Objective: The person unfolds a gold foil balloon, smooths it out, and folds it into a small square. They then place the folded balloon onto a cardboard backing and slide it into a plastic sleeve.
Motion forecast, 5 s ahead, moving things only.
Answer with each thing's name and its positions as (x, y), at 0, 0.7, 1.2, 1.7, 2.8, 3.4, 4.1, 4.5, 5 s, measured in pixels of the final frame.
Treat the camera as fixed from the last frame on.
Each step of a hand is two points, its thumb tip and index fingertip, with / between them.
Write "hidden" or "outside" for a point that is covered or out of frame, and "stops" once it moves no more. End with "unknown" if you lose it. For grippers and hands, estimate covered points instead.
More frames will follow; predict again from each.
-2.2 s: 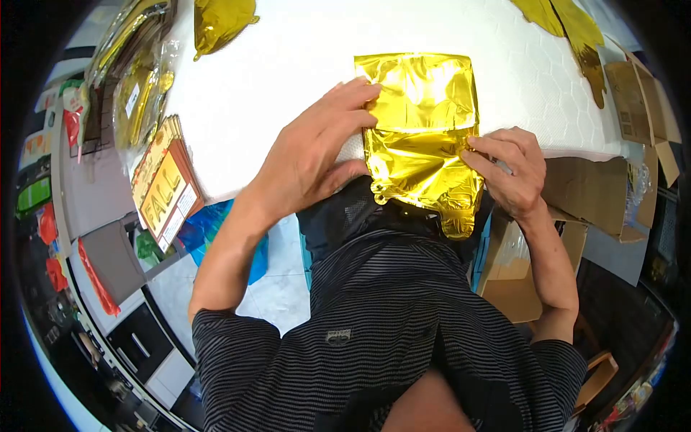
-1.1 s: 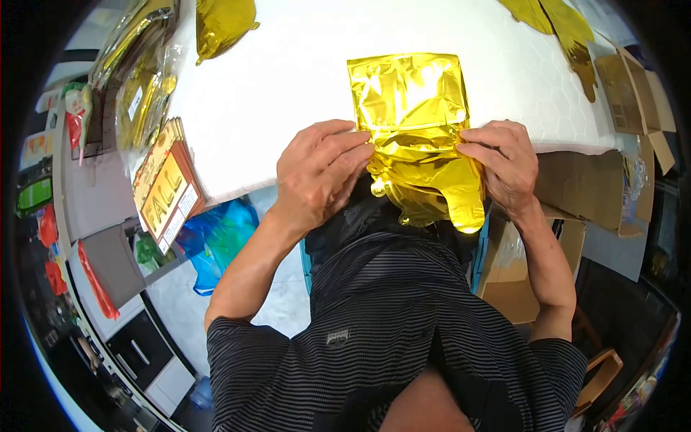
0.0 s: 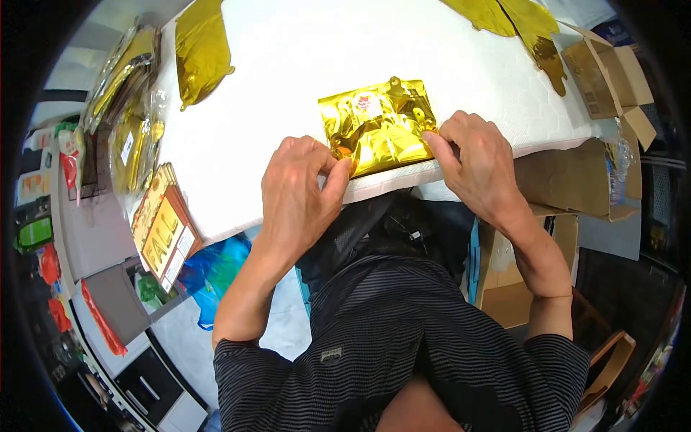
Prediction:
left hand: (341, 164)/(330, 173) (342, 167)/(330, 172) (397, 179)/(434, 127) (401, 186)/(420, 122) (401, 186)/(421, 123) unknown
right hand: (434, 138)/(449, 144) (434, 143)/(450, 149) (434, 144)/(447, 148) (433, 146)/(446, 149) (459, 148)/(460, 141) (443, 184)/(447, 150) (454, 160)/(459, 138) (425, 175)/(418, 156) (411, 178)/(399, 156)

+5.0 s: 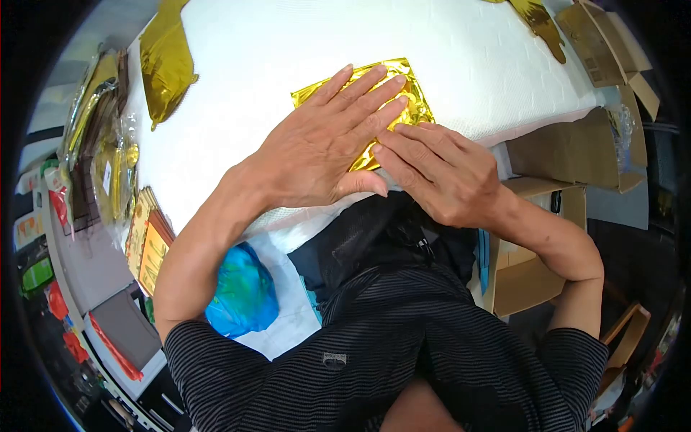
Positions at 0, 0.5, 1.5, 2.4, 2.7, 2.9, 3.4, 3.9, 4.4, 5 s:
folded gold foil balloon: (364, 114) (369, 106) (399, 144) (387, 110) (396, 109) (408, 102) (475, 119) (499, 168) (479, 205) (438, 161)
left hand: (388, 189)/(407, 99) (364, 149)/(372, 80) (374, 99)/(367, 111) (365, 72)/(361, 82) (372, 68)/(371, 81) (376, 60)/(378, 75) (444, 75)/(441, 87) (485, 141)/(478, 152) (457, 190)/(449, 194) (377, 200)/(364, 197)
right hand: (406, 171)/(388, 147) (424, 105)/(409, 91) (395, 91)/(395, 86) (429, 18)/(426, 60) (423, 69)/(434, 84) (461, 51)/(434, 64) (490, 124)/(467, 93) (493, 171)/(493, 140) (480, 209)/(488, 172) (448, 153)/(448, 116)

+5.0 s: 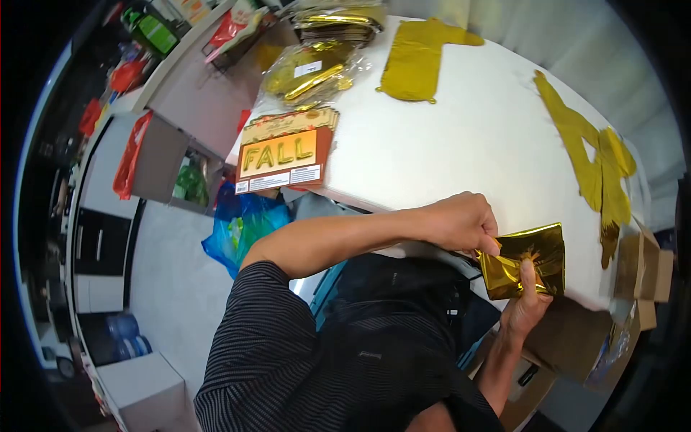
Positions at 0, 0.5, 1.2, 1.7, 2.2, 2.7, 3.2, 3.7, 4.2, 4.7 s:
folded gold foil balloon: (523, 261) (517, 224) (513, 221) (513, 219) (525, 223) (538, 229) (537, 224) (536, 222) (544, 224) (544, 220)
cardboard backing card printed FALL: (281, 154) (282, 157) (281, 155) (285, 156) (354, 84) (482, 165) stops
small white ribbon coil: hidden hidden hidden hidden hidden hidden (483, 63) (482, 60) (492, 152) (488, 164)
left hand: (490, 255)/(481, 251) (297, 184)/(289, 146) (275, 143)/(269, 117) (274, 133)/(263, 116) (321, 62)/(318, 55) (476, 195)/(479, 191) (479, 64)/(485, 60) (482, 60)/(480, 60) (490, 145)/(491, 145) (472, 167)/(488, 160)
right hand: (526, 263)/(536, 247) (523, 226)/(529, 210) (519, 221)/(526, 207) (518, 221)/(527, 205) (533, 228)/(545, 214) (541, 233)/(552, 225) (539, 226)/(551, 220) (540, 226)/(546, 219) (547, 228)/(556, 221) (547, 224)/(558, 216)

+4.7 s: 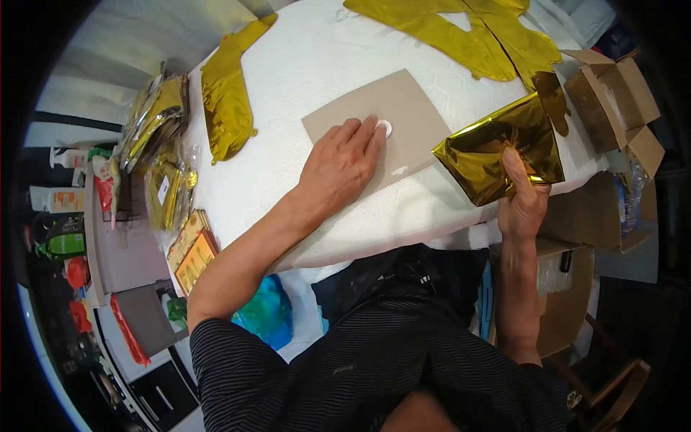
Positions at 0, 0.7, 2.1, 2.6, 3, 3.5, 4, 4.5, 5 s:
folded gold foil balloon: (502, 149) (501, 149) (506, 167) (435, 170) (424, 154) (421, 151) (420, 152) (417, 154) (431, 164)
cardboard backing card printed FALL: (376, 135) (380, 136) (403, 163) (416, 160) (414, 158) (408, 158) (409, 156) (407, 155) (421, 160)
left hand: (364, 152)/(377, 128) (348, 100)/(339, 81) (356, 155)/(335, 132) (373, 166)/(349, 128) (367, 160)/(350, 128) (374, 156)/(385, 140) (406, 149)/(410, 142) (398, 154)/(399, 145) (410, 162)/(408, 148)
right hand: (509, 155)/(518, 131) (509, 156)/(518, 133) (514, 171)/(521, 146) (432, 174)/(433, 160) (420, 153)/(429, 147) (420, 151)/(427, 145) (419, 150)/(428, 142) (426, 158)/(437, 145) (457, 172)/(449, 176)

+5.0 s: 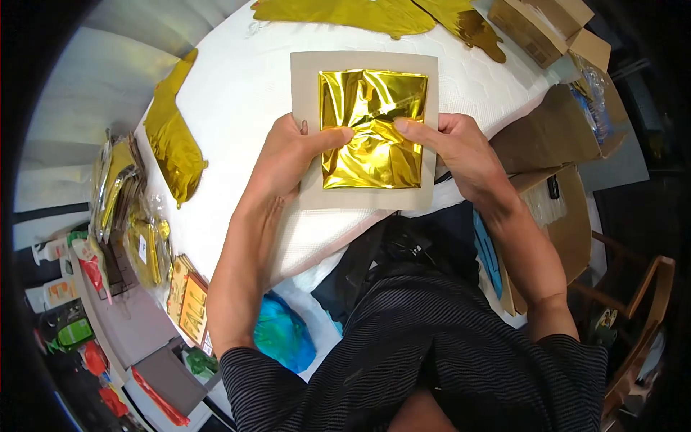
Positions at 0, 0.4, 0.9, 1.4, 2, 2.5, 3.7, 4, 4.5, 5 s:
folded gold foil balloon: (373, 129) (382, 139) (400, 148) (418, 146) (450, 141) (472, 147) (471, 149) (475, 149) (484, 121) (477, 128)
cardboard backing card printed FALL: (365, 131) (375, 139) (395, 147) (413, 145) (445, 139) (466, 140) (465, 139) (469, 138) (479, 111) (473, 119)
left hand: (351, 133)/(347, 122) (358, 142)/(358, 129) (378, 147)/(377, 137) (397, 158)/(387, 131) (408, 157)/(403, 128) (412, 95)/(410, 83) (345, 43)/(345, 38) (375, 13)/(368, 13) outside outside
right hand: (399, 125)/(396, 135) (419, 121)/(408, 139) (411, 163)/(403, 142) (424, 163)/(421, 140) (448, 161)/(448, 145) (475, 164)/(475, 140) (476, 166)/(477, 146) (480, 162)/(478, 145) (490, 129)/(485, 122) (482, 134)/(477, 128)

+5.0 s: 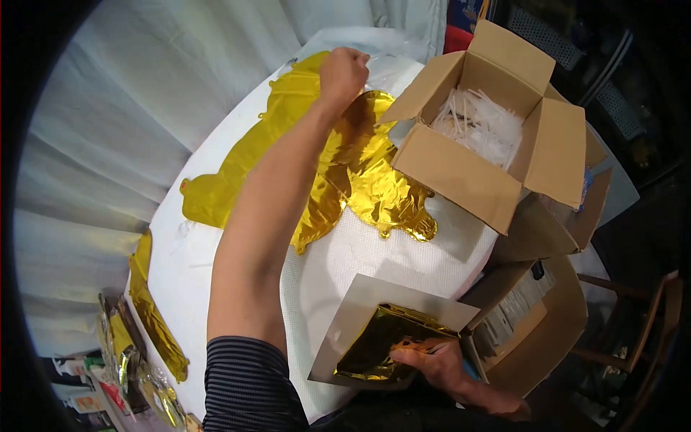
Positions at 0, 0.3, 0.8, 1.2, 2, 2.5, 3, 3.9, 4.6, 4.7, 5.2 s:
folded gold foil balloon: (393, 343) (395, 342) (418, 345) (406, 357) (415, 348) (413, 348) (394, 365) (386, 371) (382, 376) (382, 375) (390, 375)
cardboard backing card printed FALL: (389, 334) (389, 331) (406, 338) (395, 353) (403, 343) (402, 343) (391, 364) (381, 371) (379, 376) (378, 375) (385, 376)
clear plastic sleeve: (383, 67) (316, 79) (242, 354) (245, 345) (251, 357) (263, 369) (300, 362) (302, 356) (300, 355) (303, 355) (316, 368)
left hand: (365, 58)/(364, 59) (271, 53)/(275, 58) (182, 351)/(190, 345) (203, 355)/(199, 344) (247, 382)/(248, 370) (275, 380)/(272, 381) (323, 364)/(317, 366) (338, 347)/(319, 336) (324, 335)/(323, 335) (335, 337)/(329, 336) (343, 373)/(345, 371)
right hand: (395, 356)/(395, 338) (400, 358)/(399, 338) (418, 365)/(429, 330) (405, 373)/(414, 344) (417, 363)/(420, 340) (414, 366)/(427, 333) (397, 380)/(403, 357) (388, 386)/(389, 364) (385, 390)/(387, 369) (384, 389)/(386, 368) (388, 392)/(392, 366)

